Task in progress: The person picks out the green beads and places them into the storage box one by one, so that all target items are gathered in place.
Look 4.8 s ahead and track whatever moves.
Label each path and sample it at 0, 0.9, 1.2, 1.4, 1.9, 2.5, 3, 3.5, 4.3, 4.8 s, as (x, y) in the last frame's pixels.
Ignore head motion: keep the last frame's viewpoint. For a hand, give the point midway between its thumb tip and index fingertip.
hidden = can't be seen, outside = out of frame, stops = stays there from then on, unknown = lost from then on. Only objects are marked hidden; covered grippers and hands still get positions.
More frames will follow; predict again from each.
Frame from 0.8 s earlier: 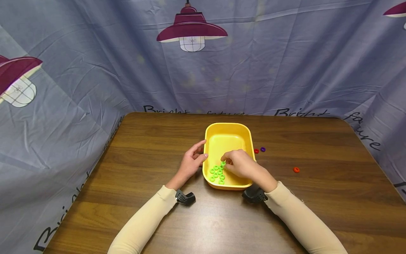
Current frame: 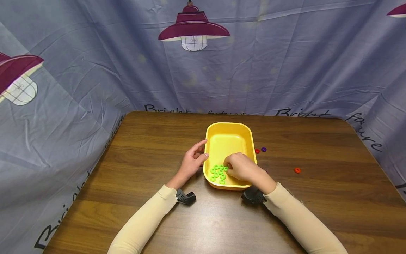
green ring bead: hidden hidden hidden hidden hidden hidden hidden hidden (258, 159) (258, 148)
right hand: (232, 171) (229, 169) (232, 157) (240, 148) (260, 147) (268, 153) (262, 159) (259, 162) (260, 160) (262, 149)

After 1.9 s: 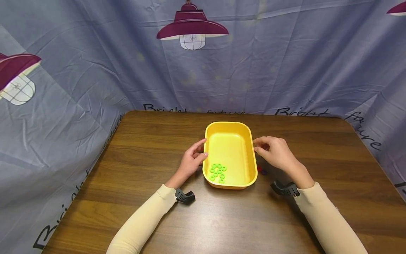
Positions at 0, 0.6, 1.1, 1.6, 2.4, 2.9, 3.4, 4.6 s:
green ring bead: hidden hidden hidden hidden (257, 158) (257, 147) (236, 153) (227, 167)
right hand: (259, 147) (267, 153) (261, 159) (258, 161) (259, 159) (261, 148) (239, 154) (232, 169)

